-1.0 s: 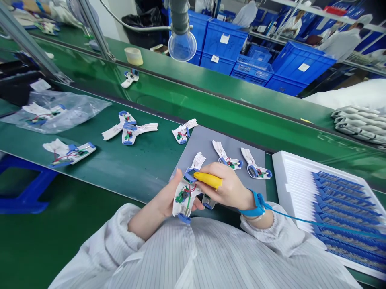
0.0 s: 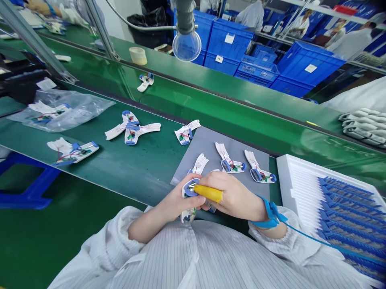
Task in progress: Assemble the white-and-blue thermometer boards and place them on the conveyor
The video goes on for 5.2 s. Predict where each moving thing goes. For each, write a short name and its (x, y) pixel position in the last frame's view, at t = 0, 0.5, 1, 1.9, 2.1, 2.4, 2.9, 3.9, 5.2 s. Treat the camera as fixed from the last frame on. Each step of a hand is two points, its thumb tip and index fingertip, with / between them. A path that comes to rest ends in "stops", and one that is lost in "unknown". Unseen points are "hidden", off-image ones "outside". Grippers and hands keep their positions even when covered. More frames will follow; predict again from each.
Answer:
white-and-blue thermometer half-shell with board: (191, 197) (189, 191) (155, 167) (77, 172) (69, 169) (128, 171) (141, 168) (145, 168) (147, 167)
small blue plastic button: hidden (166, 183) (163, 181) (160, 178) (148, 166) (146, 164) (152, 152) (149, 156) (153, 159)
left hand: (204, 199)/(203, 182) (201, 188)/(200, 176) (141, 166)/(146, 150) (63, 175)/(55, 169) (62, 172)/(63, 168) (118, 176)/(121, 169) (143, 158)/(144, 163) (146, 163)/(147, 165) (151, 164)/(154, 166)
right hand: (201, 197)/(197, 194) (197, 189)/(191, 188) (173, 186)/(171, 176) (161, 178)/(160, 181) (149, 167)/(147, 171) (145, 163)/(144, 167) (152, 148)/(150, 149) (151, 157)/(151, 161) (157, 160)/(156, 163)

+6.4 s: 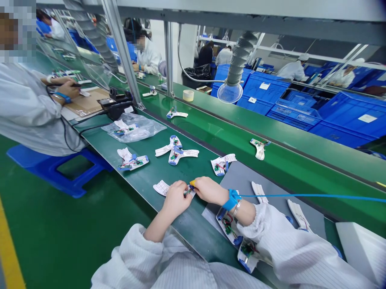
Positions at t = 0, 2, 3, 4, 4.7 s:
white-and-blue thermometer half-shell with board: (184, 191) (196, 202) (191, 202) (190, 202) (188, 205)
white-and-blue thermometer half-shell with board: (259, 148) (267, 158) (250, 173) stops
left hand: (186, 194)/(189, 192) (196, 191)/(195, 201) (191, 198)/(195, 201) (192, 195)/(191, 201) (175, 200)/(173, 180)
right hand: (195, 188)/(195, 191) (278, 167)/(276, 162) (198, 203)/(199, 195) (199, 203)/(199, 197) (198, 199)/(193, 193)

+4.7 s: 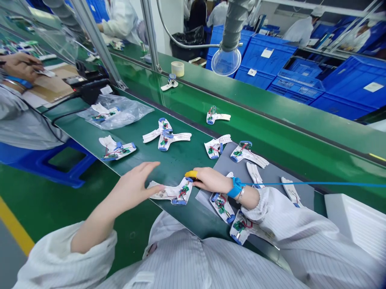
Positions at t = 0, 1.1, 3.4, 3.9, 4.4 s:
white-and-blue thermometer half-shell with board: (180, 192) (139, 156) hidden (98, 127) (98, 127)
white-and-blue thermometer half-shell with board: (215, 117) (215, 117) (265, 142) hidden hidden
white-and-blue thermometer half-shell with board: (171, 83) (171, 83) (213, 92) (193, 154) (191, 163)
left hand: (165, 187)/(163, 167) (119, 162)/(118, 160) (221, 99)/(218, 95) (192, 172)/(189, 159) (176, 144)/(168, 130)
right hand: (192, 184)/(186, 178) (207, 168)/(202, 158) (279, 143)/(270, 137) unknown

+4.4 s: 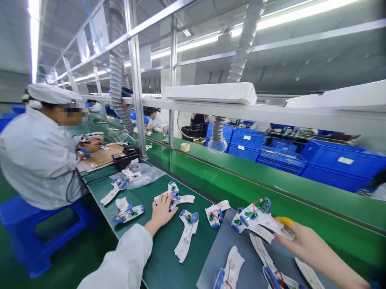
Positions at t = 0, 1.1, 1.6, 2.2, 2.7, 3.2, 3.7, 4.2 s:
white-and-blue thermometer half-shell with board: hidden (229, 274) outside outside outside outside outside outside
left hand: (177, 207)/(172, 193) (212, 274)/(228, 252) outside outside outside/(249, 287) outside/(249, 288) outside outside

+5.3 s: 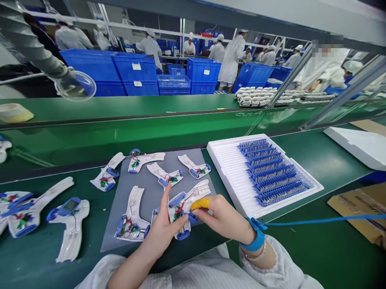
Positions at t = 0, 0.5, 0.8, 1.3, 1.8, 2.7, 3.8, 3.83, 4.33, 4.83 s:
white-and-blue thermometer half-shell with board: (182, 209) (173, 209) (173, 213) (162, 214) (190, 170) (219, 124) stops
white-and-blue thermometer half-shell with board: (197, 169) (197, 169) (197, 169) (197, 169) (197, 169) (184, 184) (186, 188) (185, 188) (184, 189) (179, 190)
small blue plastic trigger: (193, 216) (187, 206) (187, 208) (180, 208) hidden hidden hidden hidden hidden hidden
small blue plastic trigger: hidden hidden hidden hidden hidden (263, 200) (199, 202) (197, 201) (192, 194) (188, 191)
left hand: (187, 210)/(171, 184) (181, 204)/(166, 185) (185, 208)/(167, 186) (177, 202)/(161, 182) (200, 184)/(204, 177) (191, 191)/(183, 171) (188, 195)/(182, 170) (186, 197)/(181, 170) (186, 191)/(177, 171) (183, 191)/(173, 173)
right hand: (195, 209)/(196, 217) (191, 210)/(184, 202) (189, 213)/(189, 206) (192, 187)/(184, 179) unknown

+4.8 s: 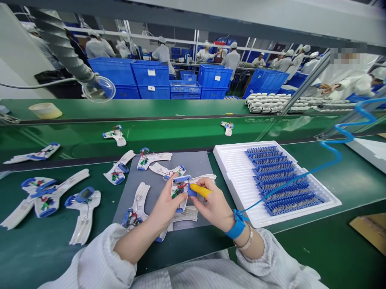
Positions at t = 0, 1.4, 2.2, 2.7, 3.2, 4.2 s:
white-and-blue thermometer half-shell with board: (183, 189) (220, 129) stops
white-and-blue thermometer half-shell with board: (168, 171) (186, 175) (178, 187) (167, 203) (168, 198) (167, 192)
small blue plastic trigger: hidden hidden hidden (186, 215) (185, 208) (181, 195)
left hand: (187, 190)/(179, 172) (194, 162)/(188, 164) unknown
right hand: (194, 197)/(191, 191) (264, 187)/(258, 183) (238, 203)/(235, 201) (183, 205)/(182, 205) (183, 198)/(181, 197) (183, 199)/(181, 191)

